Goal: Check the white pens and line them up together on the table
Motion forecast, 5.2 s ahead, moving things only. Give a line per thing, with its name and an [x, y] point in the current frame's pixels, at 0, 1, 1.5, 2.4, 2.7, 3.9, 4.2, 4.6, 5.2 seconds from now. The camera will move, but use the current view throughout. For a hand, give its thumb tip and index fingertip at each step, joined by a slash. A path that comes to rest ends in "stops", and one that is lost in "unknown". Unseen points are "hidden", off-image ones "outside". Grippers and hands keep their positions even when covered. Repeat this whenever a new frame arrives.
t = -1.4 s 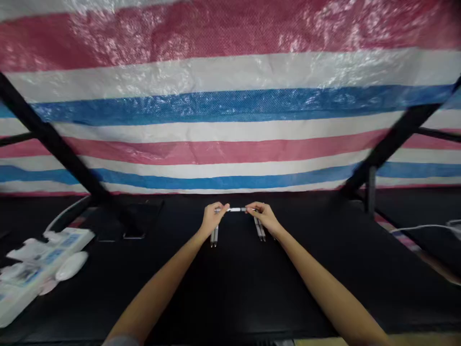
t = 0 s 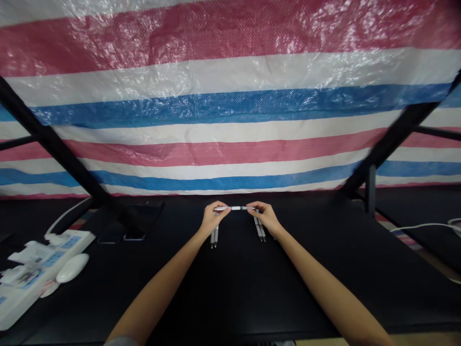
left hand: [230, 208]/[228, 209] [216, 203]/[216, 202] [216, 203]/[217, 203] [224, 204]/[223, 205] [228, 205]/[226, 207] [228, 206]/[225, 208] [228, 206]/[225, 208] [229, 207]/[226, 209] [226, 205]/[223, 206]
right hand: [247, 209]/[246, 206] [251, 206]/[251, 206] [251, 204]/[251, 205] [249, 206]/[249, 206] [247, 209]/[246, 208] [246, 208]/[244, 200] [246, 210]/[245, 207] [248, 205]/[249, 219] [245, 213]/[245, 211]

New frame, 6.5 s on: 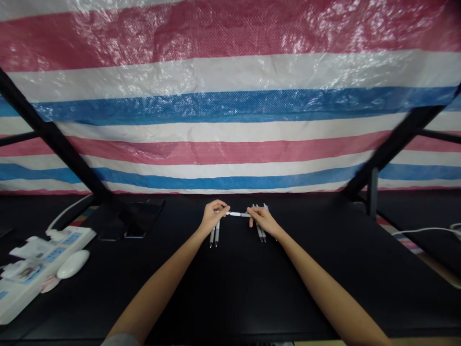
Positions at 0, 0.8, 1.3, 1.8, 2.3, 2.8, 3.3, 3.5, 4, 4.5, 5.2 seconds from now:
white pen with gray grip: [238, 214] [238, 214] [233, 210] [228, 208] [225, 214] [225, 216] [224, 217] [224, 218] [223, 219] [223, 220] [224, 227]
left hand: [230, 206]/[227, 208] [231, 207]/[227, 207] [228, 206]/[225, 203] [217, 197]/[215, 192] [217, 198]/[217, 192] [218, 199]/[217, 190] [218, 199]/[219, 190] [217, 199]/[218, 191] [216, 198]/[217, 190] [217, 199]/[218, 192] [223, 206]/[226, 198]
right hand: [246, 208]/[246, 220] [246, 209]/[247, 224] [245, 211]/[247, 224] [247, 206]/[245, 216] [256, 199]/[250, 209] [258, 199]/[251, 207] [276, 193]/[261, 201] [288, 192]/[273, 196] [268, 197]/[267, 204] stops

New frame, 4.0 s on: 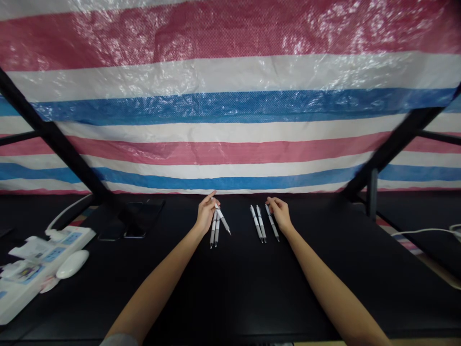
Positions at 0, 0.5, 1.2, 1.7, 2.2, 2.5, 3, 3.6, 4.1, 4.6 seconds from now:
white pen with gray grip: [223, 219] [222, 220] [224, 227] stops
white pen with gray grip: [272, 223] [272, 223] [272, 223] [272, 223] [271, 223] [270, 218] [263, 210] [246, 212] [240, 207] [239, 207]
left hand: [216, 199]/[217, 191] [217, 199]/[218, 192] [223, 207]/[226, 198] [225, 212]/[231, 203] [225, 212]/[231, 205] [225, 211]/[232, 208] [226, 211]/[232, 209] [233, 211]/[235, 208] [225, 203]/[226, 204] [222, 202]/[222, 206]
right hand: [268, 197]/[267, 205] [269, 196]/[268, 204] [270, 196]/[267, 204] [267, 202]/[268, 203] [263, 210]/[262, 206] [265, 204]/[267, 198] [260, 208]/[260, 200] [248, 214]/[241, 210] [251, 211]/[248, 206] [250, 211]/[247, 209]

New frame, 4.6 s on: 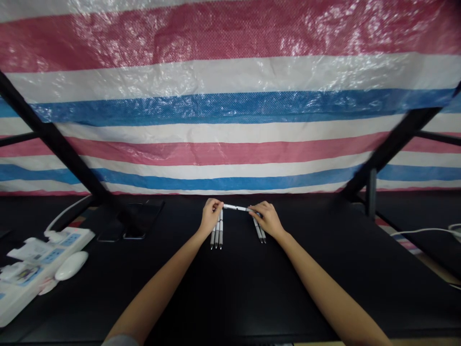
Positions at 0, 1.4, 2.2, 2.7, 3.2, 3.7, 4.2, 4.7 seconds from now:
white pen with gray grip: [238, 208] [239, 207] [239, 207] [239, 206] [237, 210] [236, 211] [231, 209] [228, 208]
left hand: [222, 202]/[221, 207] [226, 204]/[226, 206] [227, 206]/[226, 207] [228, 207]/[228, 206] [228, 205]/[225, 214] [225, 202]/[222, 217] [216, 198]/[219, 206] [213, 197]/[213, 208]

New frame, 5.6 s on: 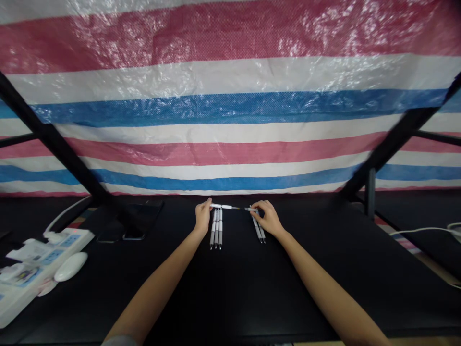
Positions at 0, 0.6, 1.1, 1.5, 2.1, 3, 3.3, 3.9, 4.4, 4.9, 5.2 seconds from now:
white pen with gray grip: [228, 207] [228, 206] [230, 208] [234, 209] [236, 210] stops
left hand: [211, 198]/[211, 209] [212, 197]/[213, 208] [217, 198]/[212, 213] [225, 202]/[220, 217] [225, 204]/[222, 218] [225, 205]/[225, 216] [227, 208]/[226, 211] [226, 205]/[227, 216] [228, 210]/[229, 210] [227, 207]/[229, 212] [229, 212]/[231, 209]

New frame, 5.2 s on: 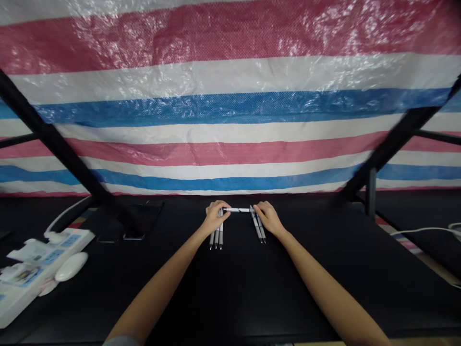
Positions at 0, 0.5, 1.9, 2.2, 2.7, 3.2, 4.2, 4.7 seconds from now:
white pen with gray grip: [239, 210] [239, 209] [229, 205] [215, 211] stops
left hand: [229, 212]/[231, 209] [227, 209]/[229, 207] [216, 198]/[215, 195] stops

